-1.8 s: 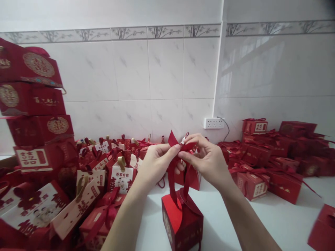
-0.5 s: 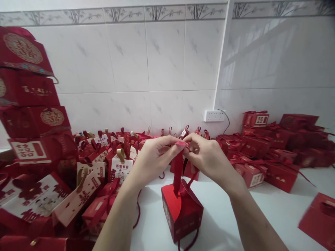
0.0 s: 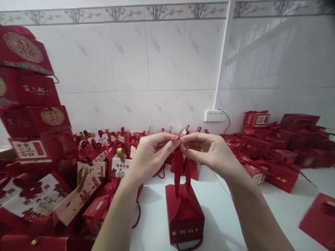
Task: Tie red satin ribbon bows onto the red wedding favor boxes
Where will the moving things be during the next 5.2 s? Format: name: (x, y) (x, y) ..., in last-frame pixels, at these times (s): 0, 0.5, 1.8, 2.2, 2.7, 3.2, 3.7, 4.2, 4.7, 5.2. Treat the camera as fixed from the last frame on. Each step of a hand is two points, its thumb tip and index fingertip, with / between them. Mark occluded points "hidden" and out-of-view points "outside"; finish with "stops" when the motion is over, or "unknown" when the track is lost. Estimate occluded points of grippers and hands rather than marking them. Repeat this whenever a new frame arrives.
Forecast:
red favor box with gold lettering and cord handle: (184, 214) (185, 216) (185, 220) (185, 221) (184, 221) (185, 220) (186, 228) stops
red satin ribbon: (180, 155) (178, 153) (183, 199) (183, 199) (183, 200) (184, 203) (182, 199) (177, 193) (177, 195) (180, 193)
left hand: (178, 140)/(185, 143) (160, 145)/(165, 146) (171, 197)/(163, 216) (167, 201)/(162, 206) (163, 196)/(152, 206) (163, 203)/(154, 214) (172, 200)/(163, 209) (173, 200)/(172, 208) (169, 196)/(177, 198) (180, 186)/(180, 189)
right hand: (182, 150)/(179, 144) (197, 141)/(202, 134) (193, 193)/(194, 205) (197, 195)/(206, 204) (201, 199)/(208, 204) (207, 206)/(213, 210) (186, 195)/(185, 196) (179, 191)/(176, 184) (178, 193)/(174, 191) (180, 194)/(176, 196)

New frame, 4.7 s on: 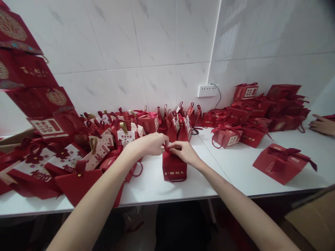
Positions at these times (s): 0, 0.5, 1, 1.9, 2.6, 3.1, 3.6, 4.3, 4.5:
red favor box with gold lettering and cord handle: (174, 167) (174, 166) (174, 167) (173, 168) (173, 167) (173, 167) (173, 168) (176, 175) (176, 175)
red satin ribbon: (168, 150) (170, 149) (171, 149) (174, 150) (174, 151) (173, 155) (172, 154) (172, 161) (172, 162)
left hand: (162, 150)/(168, 150) (170, 144)/(170, 145) (171, 151)/(171, 151) (173, 148)/(175, 150) (169, 149)/(169, 152) (163, 156)/(164, 158) (166, 156)/(164, 159) (164, 161)/(159, 172) (164, 161)/(158, 172)
right hand: (170, 150)/(167, 149) (171, 150)/(168, 152) (173, 147)/(172, 148) (177, 148)/(176, 149) (179, 149)/(178, 151) (186, 152)/(181, 154) (171, 144)/(172, 148) (163, 148)/(162, 151) (178, 143)/(178, 146)

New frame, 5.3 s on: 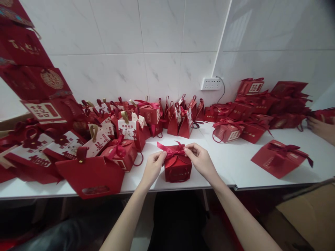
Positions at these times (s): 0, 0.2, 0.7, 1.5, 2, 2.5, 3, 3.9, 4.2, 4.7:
red favor box with gold lettering and cord handle: (178, 166) (178, 165) (177, 165) (177, 166) (179, 168) (180, 171) stops
red satin ribbon: (175, 152) (175, 152) (175, 155) (177, 152) (179, 154) (181, 157) (180, 156) (183, 157) stops
left hand: (166, 152)/(160, 163) (166, 152)/(159, 163) (165, 153)/(161, 164) (173, 150)/(169, 151) (173, 152)/(171, 154) (171, 155)/(182, 158) (172, 156)/(181, 156) (180, 158)/(182, 161) (180, 158)/(180, 161) (179, 158)/(179, 161)
right hand: (185, 149)/(184, 151) (186, 150)/(185, 148) (189, 151)/(194, 149) (176, 140)/(178, 144) unknown

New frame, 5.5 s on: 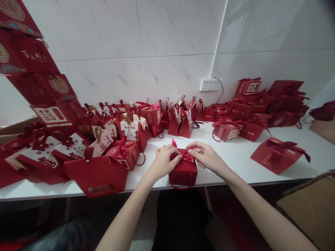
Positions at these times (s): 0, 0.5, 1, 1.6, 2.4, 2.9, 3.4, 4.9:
red satin ribbon: (184, 155) (183, 156) (182, 156) (182, 158) (182, 157) (182, 159) (181, 162) (187, 174)
left hand: (180, 156)/(180, 159) (170, 153)/(168, 156) (172, 154)/(166, 162) (173, 156)/(168, 165) (178, 148)/(175, 145) (179, 147)/(177, 149) (168, 157)/(165, 156) (161, 167)/(161, 162)
right hand: (187, 150)/(187, 150) (193, 152)/(197, 158) (191, 155)/(198, 163) (195, 157)/(199, 162) (187, 141)/(189, 146) (181, 148)/(186, 151) (190, 187)/(202, 163) (199, 194)/(194, 155)

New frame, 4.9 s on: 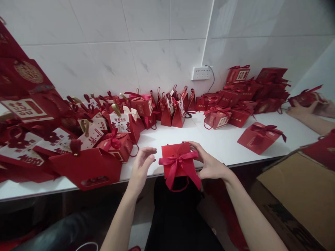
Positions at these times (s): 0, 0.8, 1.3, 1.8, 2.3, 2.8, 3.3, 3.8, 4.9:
red favor box with gold lettering and cord handle: (178, 161) (209, 167) (246, 184) (262, 194) outside outside outside hidden hidden
red satin ribbon: (178, 160) (210, 168) (260, 196) (269, 204) outside outside outside outside hidden
left hand: (153, 156)/(153, 151) (189, 162)/(186, 169) (278, 233)/(298, 238) (272, 232)/(292, 239) (222, 191)/(217, 196) (222, 211)/(221, 216) (261, 204)/(257, 205) unknown
right hand: (190, 177)/(185, 143) (221, 186)/(220, 143) (248, 210)/(257, 160) (261, 224)/(275, 167) outside outside unknown

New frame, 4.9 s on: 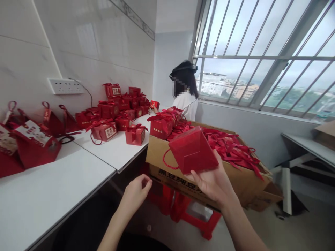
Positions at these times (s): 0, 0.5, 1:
red favor box with gold lettering and cord handle: (193, 151) (185, 150) (186, 149)
red satin ribbon: hidden (205, 124) (186, 150)
left hand: (150, 180)/(150, 185) (148, 190)/(150, 195) (149, 213)/(150, 215)
right hand: (212, 147)/(194, 150) (204, 149)/(186, 149) (190, 165)/(204, 136)

